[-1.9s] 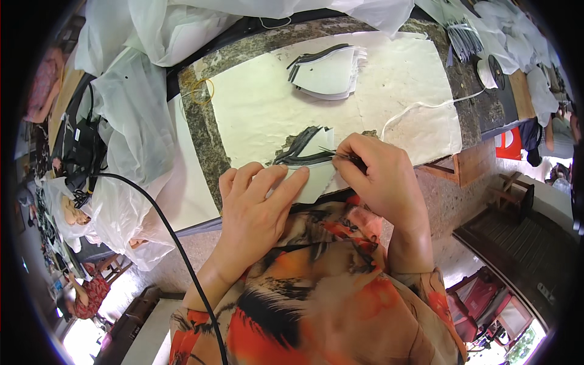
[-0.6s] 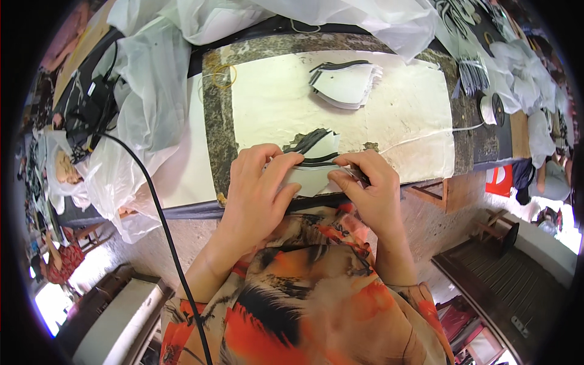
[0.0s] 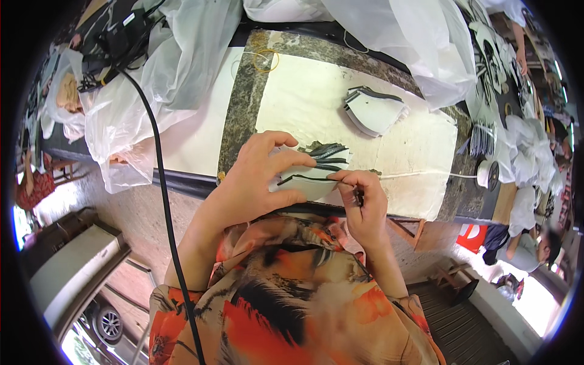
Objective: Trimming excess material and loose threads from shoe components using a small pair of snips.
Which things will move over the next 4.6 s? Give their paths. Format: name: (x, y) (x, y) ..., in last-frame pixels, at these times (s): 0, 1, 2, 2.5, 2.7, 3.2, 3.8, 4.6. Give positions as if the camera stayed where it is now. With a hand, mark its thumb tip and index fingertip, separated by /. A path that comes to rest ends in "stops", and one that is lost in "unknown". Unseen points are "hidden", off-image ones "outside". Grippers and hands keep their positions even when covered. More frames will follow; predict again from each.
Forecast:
small dark thread snips: (359, 194) (372, 191) (333, 191) (333, 179) (334, 178) (337, 171) (349, 175) (365, 159)
grey shoe piece with black trim: (308, 189) (310, 184) (278, 197) (287, 200) (293, 200) (300, 199) (307, 200) (293, 194)
thin white tape strip: (420, 173) (422, 170) (417, 173) (419, 176) (419, 179) (421, 182) (427, 180) (434, 182)
left hand: (299, 192)/(302, 167) (296, 185)/(296, 171) (300, 178)/(302, 175) (306, 179)/(311, 174) (311, 181)/(315, 174) (315, 179)/(318, 170) (326, 179)/(327, 174) (311, 173)/(313, 170)
right hand: (338, 188)/(341, 181) (357, 178)/(361, 171) (337, 194)/(332, 178) (336, 185)/(332, 173) (332, 182)/(332, 176) (346, 164)/(329, 176) (359, 157)/(337, 185) (367, 159)/(345, 168)

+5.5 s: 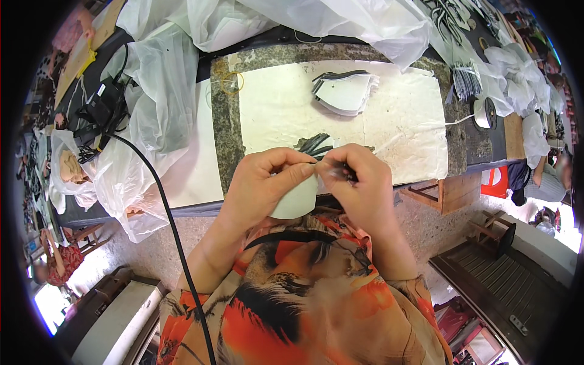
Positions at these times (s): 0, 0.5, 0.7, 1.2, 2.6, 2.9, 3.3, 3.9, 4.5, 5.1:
small dark thread snips: (345, 170) (339, 162) (357, 160) (364, 152) (347, 182) (346, 185) (346, 186) (345, 192) (356, 185) (347, 171)
grey shoe piece with black trim: (297, 193) (300, 200) (311, 195) (318, 175) (294, 181) (293, 184) (297, 192) (295, 188) (297, 183) (305, 179)
left hand: (310, 169)/(312, 166) (316, 173)/(317, 151) (306, 168)/(312, 141) (295, 181)/(297, 159) (306, 186)/(284, 128) (306, 191)/(289, 129) (308, 210)/(322, 171) (306, 194)/(313, 160) (309, 195)/(314, 160) (314, 184)/(302, 121)
right hand: (321, 169)/(329, 162) (321, 170)/(325, 171) (328, 167)/(330, 165) (337, 156)/(338, 152) (323, 173)/(317, 158) (326, 178)/(322, 164) (325, 201)/(321, 185) (328, 184)/(323, 175) (328, 185)/(327, 174) (330, 172)/(318, 151)

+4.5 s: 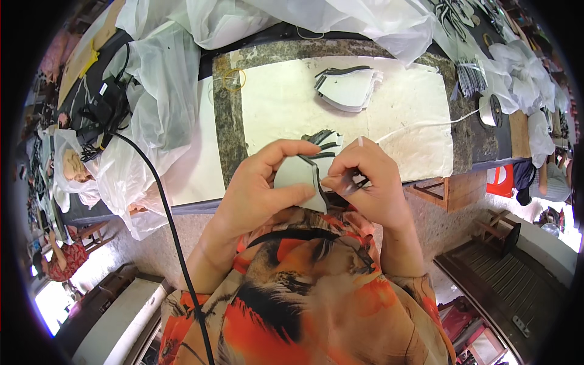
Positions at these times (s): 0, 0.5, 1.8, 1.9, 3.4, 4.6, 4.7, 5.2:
small dark thread snips: (360, 182) (350, 169) (356, 169) (353, 169) (348, 169) (352, 129) (355, 124) (332, 215)
grey shoe piece with black trim: (299, 181) (308, 176) (304, 180) (304, 180) (297, 156) (341, 84) stops
thin white tape strip: (418, 126) (421, 119) (418, 126) (418, 126) (423, 118) (420, 101) (419, 99) (424, 145)
left hand: (311, 193)/(317, 158) (317, 182)/(305, 118) (309, 181)/(304, 119) (309, 182)/(304, 119) (312, 155)/(296, 111) (298, 198)/(305, 160) (298, 197)/(304, 161) (305, 181)/(309, 170)
right hand: (331, 183)/(330, 171) (334, 170)/(321, 148) (330, 181)/(330, 160) (329, 180)/(329, 159) (324, 177)/(328, 168) (348, 133)/(340, 120) (353, 128)/(344, 115) (324, 215)/(312, 212)

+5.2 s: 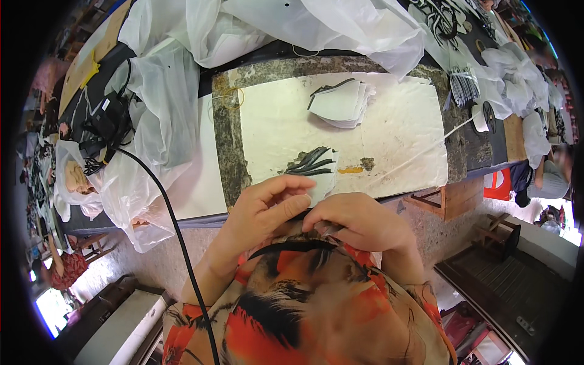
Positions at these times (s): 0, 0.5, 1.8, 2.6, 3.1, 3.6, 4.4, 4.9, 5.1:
small dark thread snips: (328, 228) (342, 201) (315, 182) (334, 175) (341, 165) (345, 172) (347, 179) (356, 168) (352, 181)
thin white tape strip: (415, 157) (404, 148) (399, 146) (407, 137) (411, 135) (411, 136) (410, 142) (413, 137) (418, 141)
left hand: (302, 196)/(305, 185) (290, 202)/(292, 193) (294, 201)/(293, 189) (294, 200)/(301, 180) (289, 206)/(309, 181) (288, 206)/(309, 180) (291, 199)/(285, 170) (295, 198)/(291, 172) (294, 199)/(290, 175)
right hand: (321, 228)/(309, 226) (319, 205)/(321, 199) (306, 185)/(312, 178) (332, 177)/(336, 174) (340, 168)/(344, 165) (337, 173)/(344, 170) (326, 186)/(336, 162) (333, 170)/(340, 153) (333, 180)/(338, 166)

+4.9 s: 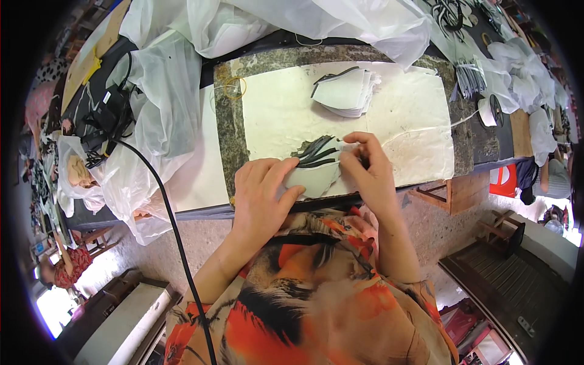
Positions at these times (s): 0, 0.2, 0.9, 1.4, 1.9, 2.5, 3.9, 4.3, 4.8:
small dark thread snips: (361, 158) (357, 171) (352, 179) (357, 170) (355, 166) (332, 162) (326, 154) (327, 161) (354, 161)
grey shoe piece with black trim: (315, 178) (312, 181) (304, 187) (309, 186) (302, 191) (283, 194) (289, 191) stops
thin white tape strip: (420, 128) (424, 132) (421, 136) (422, 134) (422, 133) (424, 125) (413, 141) (420, 136) (429, 135)
left hand: (298, 189)/(294, 161) (297, 189)/(293, 164) (299, 191)/(302, 154) (305, 183)/(301, 171) (294, 179)/(304, 179) (298, 171)/(304, 165) (301, 167)/(306, 155) stops
right hand: (337, 160)/(345, 143) (337, 170)/(343, 156) (334, 184)/(335, 172) (331, 176)/(335, 166) (327, 178)/(330, 161) (338, 167)/(328, 151) (336, 153)/(329, 159) (332, 150)/(323, 180) (349, 140)/(335, 168)

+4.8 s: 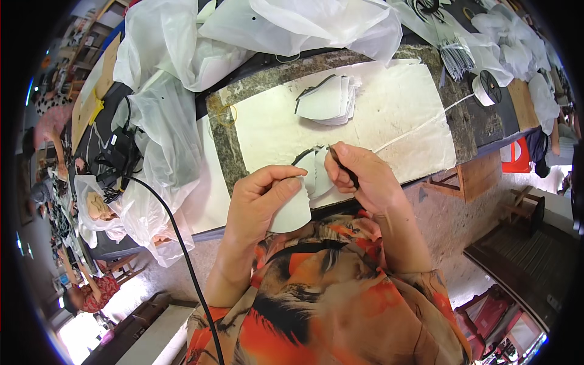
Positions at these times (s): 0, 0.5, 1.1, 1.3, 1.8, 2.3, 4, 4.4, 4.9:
small dark thread snips: (343, 167) (346, 149) (364, 83) (376, 103) (333, 159) hidden (314, 168) (317, 163) (316, 155)
grey shoe piece with black trim: (291, 205) (311, 192) (324, 100) stops
thin white tape strip: (415, 129) (415, 123) (449, 109) (442, 107) (415, 121) (408, 143) (398, 128) (402, 121) (409, 123)
left hand: (297, 182)/(303, 169) (303, 194)/(282, 134) (295, 192)/(284, 158) (297, 197)/(286, 167) (299, 198)/(293, 163) (300, 202)/(300, 199) (296, 200)/(294, 188) (297, 197)/(297, 181) (297, 199)/(299, 179)
right hand: (335, 148)/(327, 176) (320, 154)/(323, 167) (347, 81)/(353, 80) (355, 99)/(359, 87) (320, 169)/(319, 146) (316, 228)/(308, 219) (310, 172)/(314, 167) (313, 166)/(318, 162) (310, 158)/(317, 153)

